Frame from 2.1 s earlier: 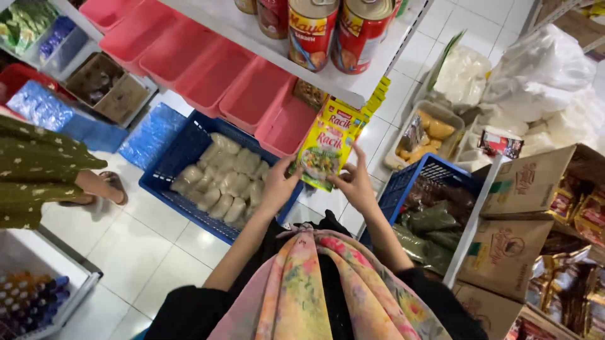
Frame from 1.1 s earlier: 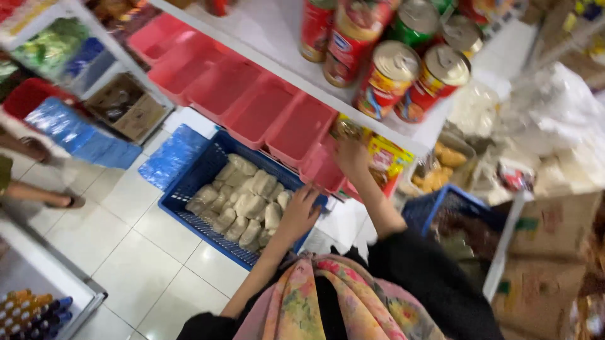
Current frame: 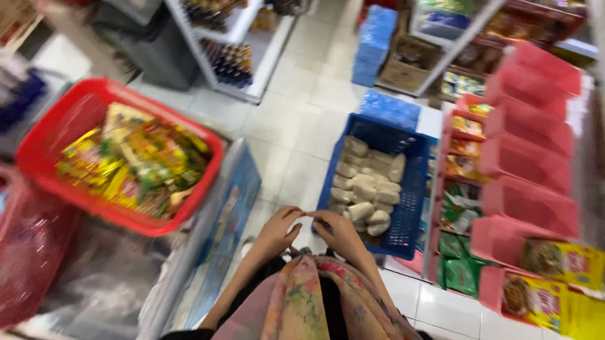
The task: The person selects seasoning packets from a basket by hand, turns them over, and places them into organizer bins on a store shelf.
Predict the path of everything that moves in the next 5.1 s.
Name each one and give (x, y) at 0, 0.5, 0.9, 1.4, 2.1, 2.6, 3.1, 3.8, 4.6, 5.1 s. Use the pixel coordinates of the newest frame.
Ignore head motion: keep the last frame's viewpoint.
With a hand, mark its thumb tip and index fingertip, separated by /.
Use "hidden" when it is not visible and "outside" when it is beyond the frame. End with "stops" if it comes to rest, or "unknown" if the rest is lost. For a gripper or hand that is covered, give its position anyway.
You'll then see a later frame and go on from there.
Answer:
yellow-green Racik seasoning packet: hidden hidden hidden hidden (122, 219) (158, 194) (265, 207) (440, 224) (521, 249) (558, 232)
left hand: (300, 226)/(303, 214) (180, 217)/(180, 204) (125, 217)/(116, 198) (111, 223)/(101, 202) (105, 226)/(85, 213) (159, 210)/(180, 203) (248, 209)/(261, 207) (405, 222)/(414, 217) (491, 228)/(493, 230) (495, 220)/(503, 216)
right hand: (317, 226)/(309, 213) (201, 220)/(195, 209) (157, 221)/(154, 214) (156, 234)/(139, 212) (136, 230)/(132, 228) (151, 252)/(137, 238) (289, 198)/(302, 174) (449, 252)/(453, 239) (534, 270)/(549, 265) (574, 243)/(584, 246)

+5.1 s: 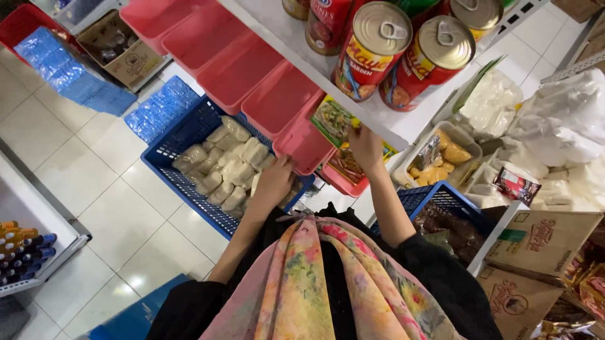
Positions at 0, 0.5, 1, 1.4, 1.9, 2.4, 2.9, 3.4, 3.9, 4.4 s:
yellow-green Racik seasoning packet: (337, 122) (336, 105) (351, 113) stops
yellow-green Racik seasoning packet: hidden hidden hidden hidden hidden hidden hidden outside outside (156, 309)
left hand: (293, 174)/(295, 163) (297, 172)/(298, 155) (280, 199)/(279, 186) (253, 273)/(246, 260) outside outside outside outside outside (161, 314)/(173, 287)
right hand: (348, 126)/(354, 119) (345, 114)/(354, 96) (302, 195)/(293, 182) (265, 273)/(251, 268) outside outside outside outside outside outside/(133, 336)

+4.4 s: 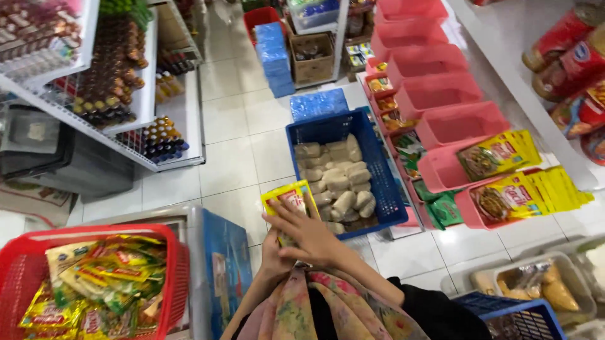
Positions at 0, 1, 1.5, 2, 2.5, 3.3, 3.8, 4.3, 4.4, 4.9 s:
yellow-green Racik seasoning packet: (291, 208) (480, 174) (490, 143) (494, 159) (497, 180) stops
left hand: (274, 221)/(290, 209) (448, 175)/(447, 165) (429, 186)/(437, 175) (379, 212)/(380, 204) (325, 236)/(325, 222) outside outside outside outside outside
right hand: (281, 255)/(270, 215) (507, 177)/(499, 190) (513, 148)/(511, 148) (510, 159)/(523, 157) (457, 169)/(456, 162) (145, 306)/(133, 308) (127, 324)/(123, 321) (103, 330)/(84, 324) (106, 328)/(85, 322) (51, 336)/(29, 330)

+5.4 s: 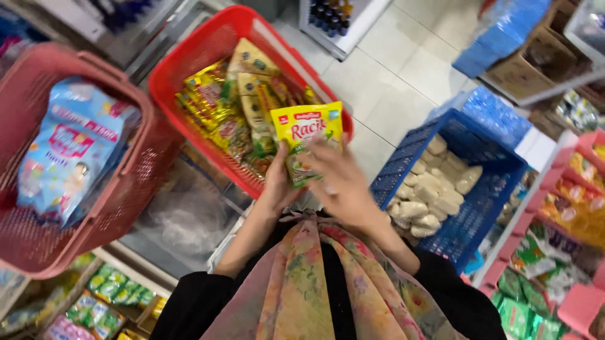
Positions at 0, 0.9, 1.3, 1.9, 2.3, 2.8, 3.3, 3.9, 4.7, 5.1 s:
yellow-green Racik seasoning packet: (308, 141) (487, 237) outside outside outside stops
yellow-green Racik seasoning packet: hidden hidden hidden hidden hidden hidden hidden hidden (221, 156) (221, 231)
left hand: (266, 144)/(290, 122) (484, 223)/(490, 232) (581, 285)/(590, 278) (558, 279)/(570, 273) (468, 231)/(472, 221) (299, 196)/(301, 185) (232, 193)/(233, 187) (223, 192)/(217, 181) (235, 198)/(218, 185) (222, 249)/(243, 218)
right hand: (309, 181)/(300, 156) (541, 245)/(561, 235) outside outside outside (372, 206)/(369, 197) (263, 197)/(258, 192) (245, 195)/(240, 189) (244, 155)/(234, 149) (245, 266)/(224, 235)

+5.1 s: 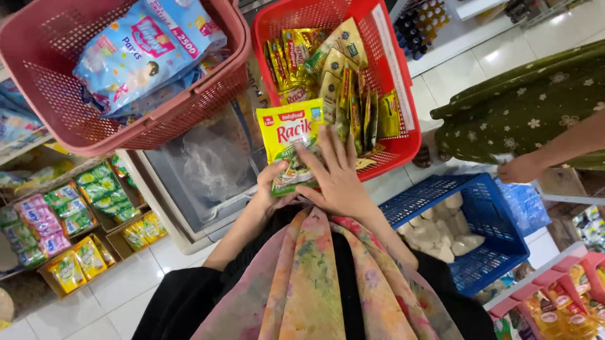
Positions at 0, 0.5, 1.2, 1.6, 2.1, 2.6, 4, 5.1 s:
yellow-green Racik seasoning packet: (293, 145) (333, 136) (413, 228) (449, 309) outside outside outside outside
left hand: (282, 162)/(307, 149) (331, 161)/(337, 154) (414, 231)/(414, 233) (462, 309)/(454, 319) outside outside outside (413, 236)/(420, 226)
right hand: (300, 186)/(305, 146) (355, 174)/(357, 162) (460, 253)/(449, 249) outside outside outside outside (429, 252)/(434, 243)

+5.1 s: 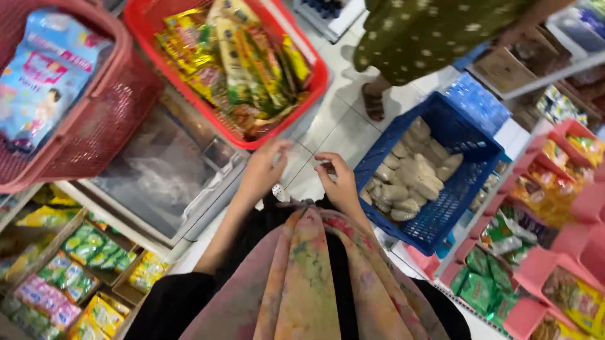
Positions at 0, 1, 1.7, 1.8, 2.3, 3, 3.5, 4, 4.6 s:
yellow-green Racik seasoning packet: hidden hidden (221, 76) (235, 78) (355, 143) (468, 253) (599, 299) outside outside
left hand: (288, 158)/(291, 145) (243, 134)/(239, 126) (247, 120)/(235, 97) (245, 120)/(231, 90) (322, 146)/(337, 136) (449, 246)/(452, 243) (563, 262)/(564, 260) (586, 296)/(599, 292) (566, 292)/(594, 291)
right hand: (318, 168)/(319, 157) (233, 101)/(234, 97) (235, 86)/(231, 82) (251, 99)/(249, 93) (317, 161)/(327, 130) (496, 265)/(493, 258) outside outside outside

